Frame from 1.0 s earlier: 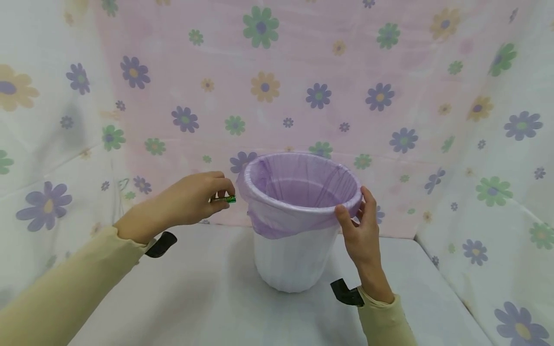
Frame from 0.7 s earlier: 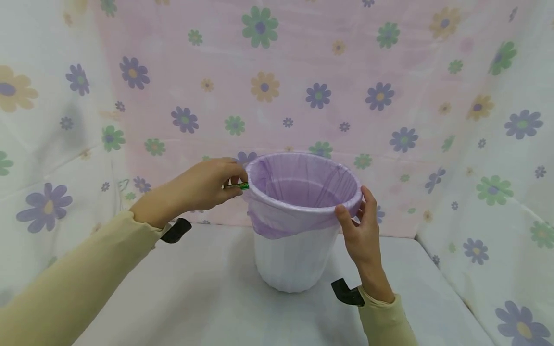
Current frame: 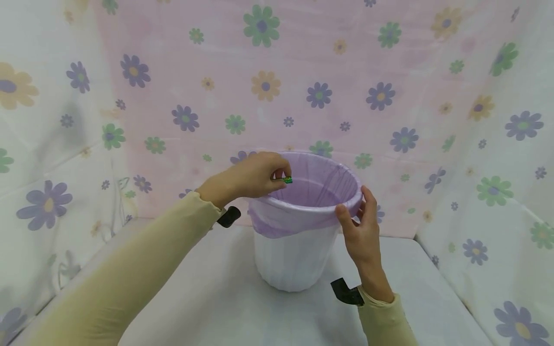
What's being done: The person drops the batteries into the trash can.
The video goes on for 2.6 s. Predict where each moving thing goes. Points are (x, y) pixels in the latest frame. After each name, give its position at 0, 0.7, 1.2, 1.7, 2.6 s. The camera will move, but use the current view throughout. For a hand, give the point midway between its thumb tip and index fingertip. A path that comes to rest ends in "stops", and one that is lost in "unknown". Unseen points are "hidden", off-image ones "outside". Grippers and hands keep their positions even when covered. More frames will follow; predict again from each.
small green battery: (287, 180) (299, 179) (301, 180) hidden hidden
left hand: (281, 183) (294, 183) (295, 185) (297, 182) (291, 178)

